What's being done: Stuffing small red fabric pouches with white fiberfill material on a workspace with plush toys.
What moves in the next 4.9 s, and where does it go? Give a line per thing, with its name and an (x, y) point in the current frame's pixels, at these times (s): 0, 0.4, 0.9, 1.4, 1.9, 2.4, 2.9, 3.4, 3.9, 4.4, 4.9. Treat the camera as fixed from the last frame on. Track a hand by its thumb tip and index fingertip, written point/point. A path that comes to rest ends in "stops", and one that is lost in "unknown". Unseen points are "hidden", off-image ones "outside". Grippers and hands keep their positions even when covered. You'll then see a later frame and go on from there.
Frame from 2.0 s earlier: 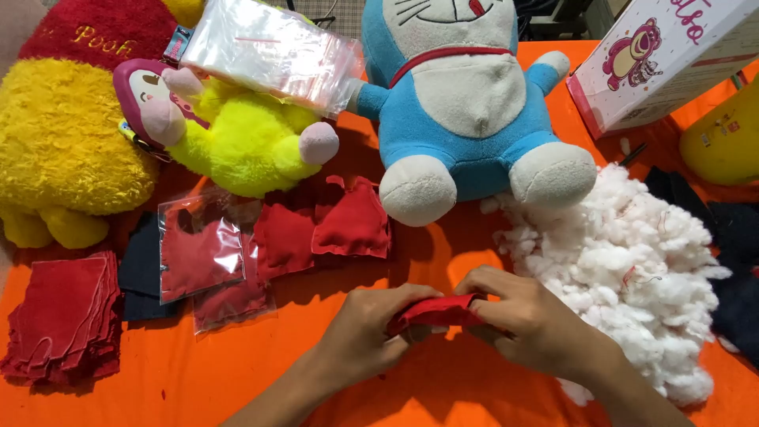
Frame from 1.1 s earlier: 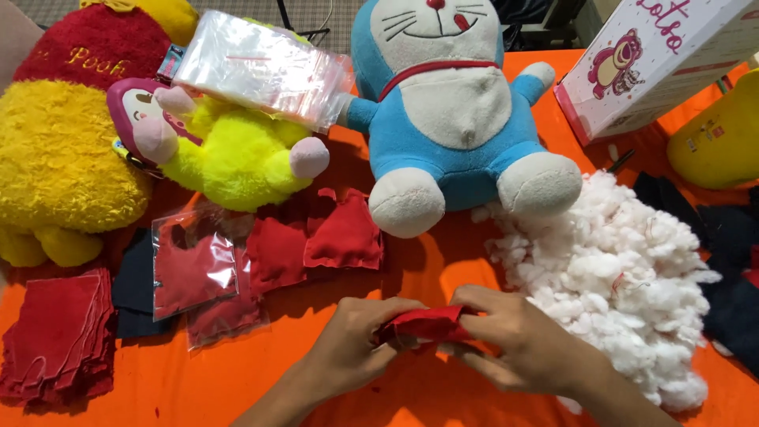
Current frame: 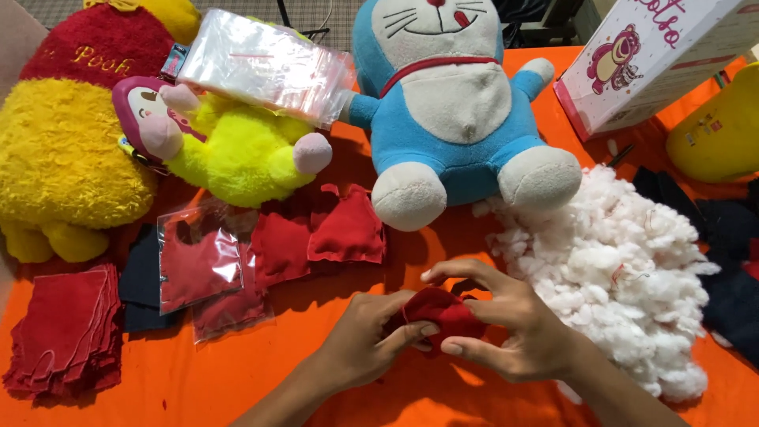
red fabric pouch: (439, 316) (436, 314) (433, 317) (426, 313) (416, 303) (412, 292) (412, 294) (413, 293) (415, 295) (414, 294) (415, 301)
left hand: (434, 324)/(438, 314) (427, 321)/(438, 307) (428, 328)/(437, 308) (416, 323)/(429, 304) (423, 320)/(424, 297) (414, 306)/(414, 291) (417, 305)/(417, 292) (417, 306)/(415, 293) (416, 309)/(414, 299) (415, 310)/(419, 272) (417, 315)/(427, 279)
right hand: (445, 346)/(433, 322) (436, 352)/(420, 326) (432, 354)/(413, 321) (436, 336)/(444, 326) (468, 294)/(466, 280) (504, 263)/(468, 243) (511, 273)/(469, 245) (492, 274)/(465, 247) (488, 263)/(479, 248) (474, 273)/(454, 263) (461, 293)/(466, 273)

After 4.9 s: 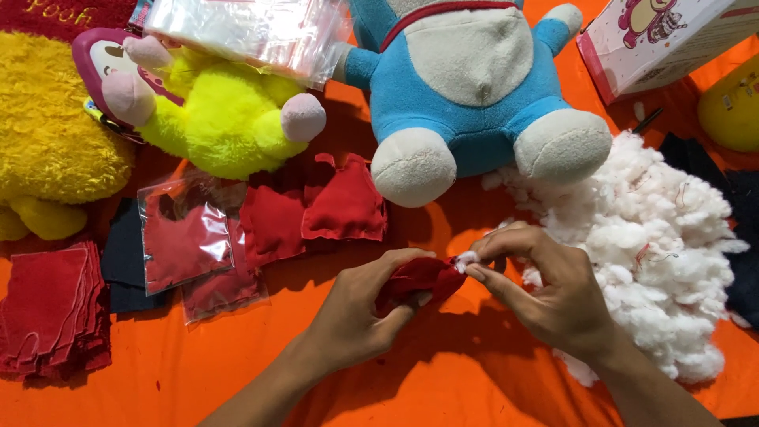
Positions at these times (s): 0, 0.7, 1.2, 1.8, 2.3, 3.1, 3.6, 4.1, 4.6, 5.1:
red fabric pouch: (420, 282) (422, 285) (427, 293) (432, 299) (430, 292) (435, 279) (428, 283) (426, 283) (425, 292) (431, 300)
left hand: (423, 297)/(434, 260) (414, 302)/(434, 262) (428, 300)/(440, 277) (412, 308)/(445, 280) (438, 304)/(444, 283) (435, 299)/(440, 273) (430, 294)/(439, 278) (432, 293)/(431, 271) (408, 298)/(430, 274) (435, 307)/(443, 281)
right hand: (471, 275)/(478, 254) (458, 298)/(454, 270) (459, 311)/(450, 293) (448, 322)/(440, 299) (461, 304)/(459, 294) (452, 303)/(462, 247) (450, 294)/(454, 267) (453, 291)/(467, 272) (461, 291)/(456, 276) (443, 323)/(457, 309)

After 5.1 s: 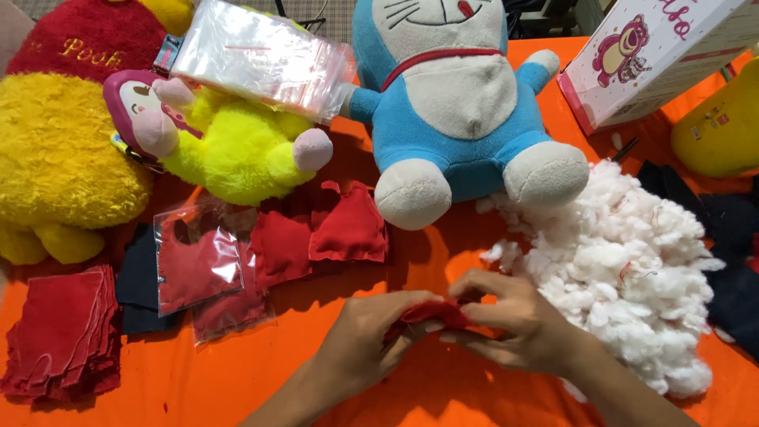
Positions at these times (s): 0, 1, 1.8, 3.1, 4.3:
left hand: (434, 323)/(441, 299) (423, 318)/(437, 290) (421, 327)/(438, 304) (426, 319)/(432, 307) (436, 342)/(440, 308)
right hand: (441, 339)/(454, 326) (470, 320)/(471, 322) (438, 352)/(444, 327) (438, 340)/(433, 325) (446, 332)/(452, 324)

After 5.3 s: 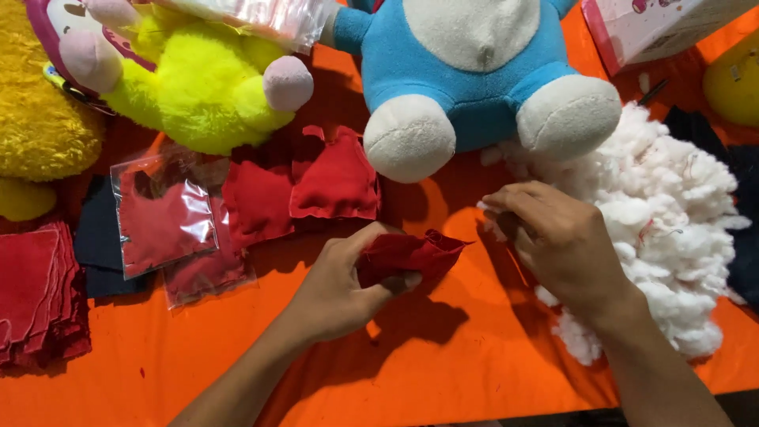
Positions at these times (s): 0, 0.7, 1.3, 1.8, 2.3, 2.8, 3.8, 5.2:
red fabric pouch: (410, 261) (411, 266) (407, 265) (409, 270) (411, 256) (413, 259) (408, 262) (425, 284)
small white fiberfill tuft: hidden hidden hidden hidden (475, 209) (473, 230) (452, 247) hidden
left hand: (419, 278)/(409, 260) (422, 284)/(417, 261) (421, 283)/(414, 259) (422, 289)/(412, 264) (424, 274)/(407, 226) (423, 273)/(414, 243) (422, 275)/(416, 246) (436, 292)/(446, 266)
right hand: (487, 220)/(488, 203) (470, 230)/(471, 211) (487, 229)/(471, 211) (476, 224)/(464, 214) (482, 221)/(476, 206) (473, 240)/(477, 213) (446, 281)/(443, 245) (448, 310)/(462, 294)

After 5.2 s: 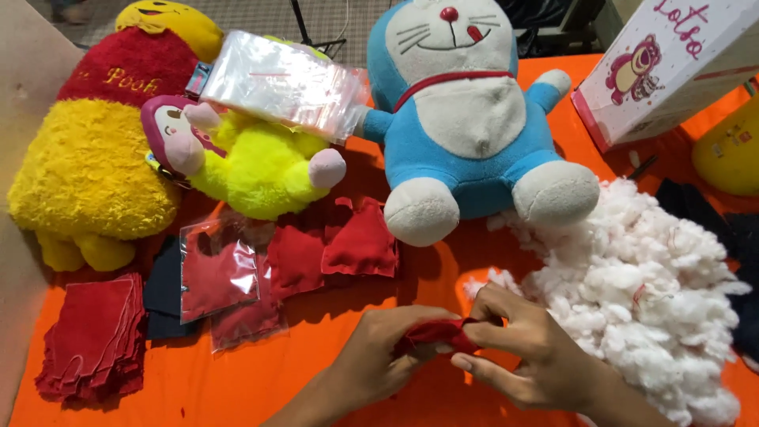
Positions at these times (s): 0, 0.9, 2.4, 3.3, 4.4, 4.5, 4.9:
red fabric pouch: (436, 336) (423, 311) (423, 313) (424, 313) (424, 313) (425, 315) (431, 320)
small white fiberfill tuft: hidden hidden (490, 275) (491, 269) (472, 274) (477, 281) (486, 291)
left hand: (446, 342)/(455, 319) (432, 320)/(432, 303) (434, 319)/(434, 304) (434, 316)/(431, 312) (435, 321)/(430, 312) (434, 323)/(430, 314) (438, 327)/(434, 303)
right hand: (456, 360)/(470, 346) (479, 298)/(470, 283) (518, 289)/(491, 269) (505, 277)/(495, 257) (486, 294)/(468, 284) (485, 289)/(472, 275) (492, 296)/(468, 272)

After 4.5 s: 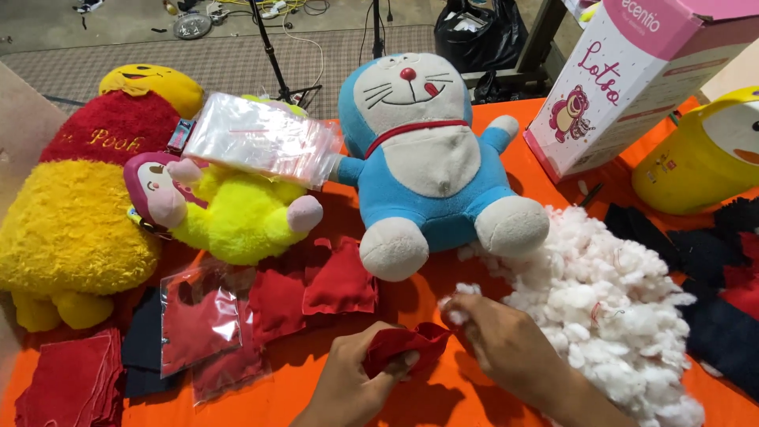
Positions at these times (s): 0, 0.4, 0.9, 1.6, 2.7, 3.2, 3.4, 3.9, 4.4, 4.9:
red fabric pouch: (406, 350) (412, 354) (408, 360) (410, 362) (413, 359) (414, 362) (424, 365) (422, 364) (424, 362) (396, 333)
small white fiberfill tuft: (453, 312) (459, 322) (440, 350) hidden hidden hidden hidden hidden hidden hidden
left hand: (415, 357)/(411, 348) (419, 360)/(414, 337) (421, 365)/(423, 344) (426, 371)/(429, 342) (425, 369)/(427, 347) (422, 369)/(429, 344) (416, 377)/(430, 346) (415, 375)/(431, 346) (413, 376)/(429, 344) (398, 346)/(394, 322)
right hand: (460, 320)/(448, 307) (465, 327)/(441, 305) (442, 352)/(437, 345) (435, 371)/(431, 364) (444, 362)/(429, 349) (444, 371)/(427, 350) (430, 389)/(412, 362) (435, 380)/(420, 362) (439, 378)/(441, 364) (465, 333)/(449, 299)

